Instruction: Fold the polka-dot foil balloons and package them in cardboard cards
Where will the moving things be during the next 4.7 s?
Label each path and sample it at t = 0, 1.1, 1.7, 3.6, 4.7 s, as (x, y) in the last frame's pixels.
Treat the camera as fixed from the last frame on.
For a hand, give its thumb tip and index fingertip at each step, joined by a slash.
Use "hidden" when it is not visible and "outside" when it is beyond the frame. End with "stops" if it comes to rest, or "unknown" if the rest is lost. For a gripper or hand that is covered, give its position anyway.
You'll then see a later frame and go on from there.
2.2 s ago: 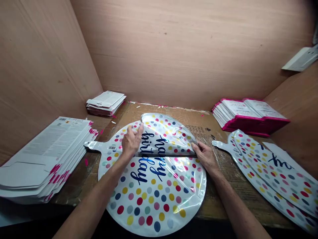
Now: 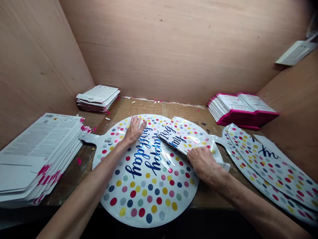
polka-dot foil birthday balloon: (189, 138) (142, 155) (142, 167) (154, 152) (155, 184)
left hand: (148, 126)/(142, 120) (121, 164)/(119, 155) (120, 168)/(136, 165) (145, 148)/(140, 146) (84, 158)/(78, 152)
right hand: (193, 159)/(189, 161) (147, 150)/(152, 146) (153, 179)/(141, 174) (158, 140)/(165, 139) (149, 166)/(155, 171)

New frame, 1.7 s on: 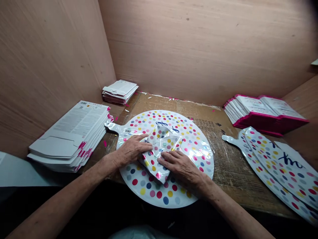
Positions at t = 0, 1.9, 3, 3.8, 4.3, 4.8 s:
polka-dot foil birthday balloon: (159, 154) (169, 144) (171, 170) (178, 171) (177, 171) (168, 177)
white cardboard card sleeve: (69, 129) (69, 129) (69, 129) (118, 144) (144, 152) (140, 144)
left hand: (140, 152)/(154, 152) (161, 138)/(156, 136) (115, 138)/(109, 132) unknown
right hand: (169, 166)/(158, 160) (174, 133)/(179, 133) (167, 154)/(171, 159) (175, 155)/(178, 162) (181, 160)/(185, 165) (163, 162)/(164, 161)

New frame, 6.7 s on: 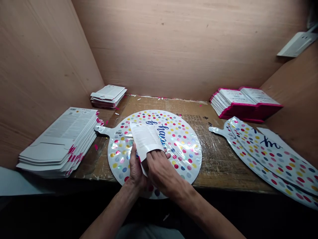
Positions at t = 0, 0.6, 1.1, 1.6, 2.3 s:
white cardboard card sleeve: (147, 141) (155, 167) (164, 169) (171, 168) (171, 164)
left hand: (137, 144)/(159, 141) (167, 153)/(166, 140) (171, 153)/(169, 142) (177, 153)/(176, 142) (170, 208)/(169, 188)
right hand: (152, 166)/(144, 156) (166, 187)/(163, 188) (168, 180)/(167, 176) (175, 199)/(184, 198) (181, 197)/(177, 185)

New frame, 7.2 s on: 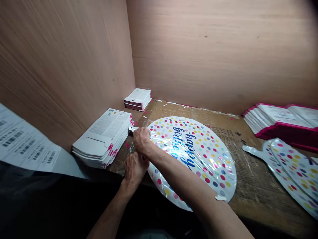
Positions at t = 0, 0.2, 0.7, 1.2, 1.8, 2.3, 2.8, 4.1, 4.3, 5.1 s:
polka-dot foil birthday balloon: (190, 158) (188, 159) (186, 160) (191, 160) (221, 157) (196, 158) (201, 132) (214, 143) (207, 142) (181, 154)
right hand: (136, 138)/(137, 138) (142, 134)/(143, 134) (159, 133)/(159, 138) (212, 150)/(215, 150) (219, 196)/(236, 165) (225, 184)/(214, 175) (230, 129)/(221, 136) (218, 162)/(217, 162) (209, 164)/(207, 157) (190, 155)/(188, 159)

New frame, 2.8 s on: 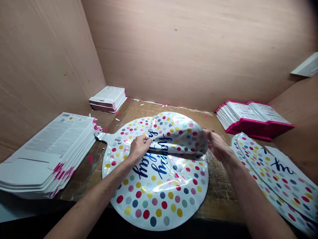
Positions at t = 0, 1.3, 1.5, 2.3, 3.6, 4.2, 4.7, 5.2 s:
polka-dot foil birthday balloon: (176, 136) (190, 145) (181, 146) (155, 163) (155, 159) (160, 159) (158, 156) (154, 160)
left hand: (152, 139)/(149, 146) (163, 129)/(158, 127) (173, 150)/(170, 157) (133, 177)/(135, 170) (142, 156)/(138, 159) (159, 156)/(159, 143) (159, 145)/(154, 133) (147, 147)/(144, 142)
right hand: (202, 132)/(195, 138) (193, 165)/(192, 165) (183, 171)/(182, 162) (165, 163)/(163, 167) (167, 156)/(170, 163) (167, 155)/(170, 163) (168, 155)/(170, 164) (157, 152)/(157, 150)

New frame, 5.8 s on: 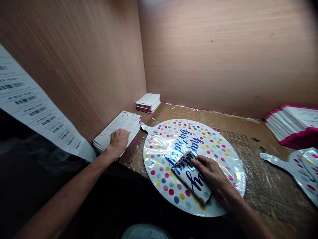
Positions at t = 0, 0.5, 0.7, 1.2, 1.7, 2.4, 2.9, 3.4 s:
polka-dot foil birthday balloon: (192, 177) (204, 182) (212, 189) (175, 176) (182, 168) (187, 155) (186, 170) hidden
white cardboard card sleeve: (118, 130) (157, 143) (170, 149) (167, 142) (169, 135) (171, 133) (175, 139) (185, 149)
left hand: (129, 131)/(124, 134) (169, 136)/(160, 136) (177, 145)/(168, 146) (163, 154)/(163, 157) (169, 150)/(168, 155) (179, 147)/(170, 142) (161, 138)/(184, 139) (175, 144)/(193, 150)
right hand: (192, 160)/(199, 168) (204, 165)/(207, 171) (209, 172)/(214, 180) (175, 161)/(180, 166) (187, 153)/(190, 154) (184, 160)/(194, 146) (190, 185)/(184, 170) (183, 178)/(175, 165)

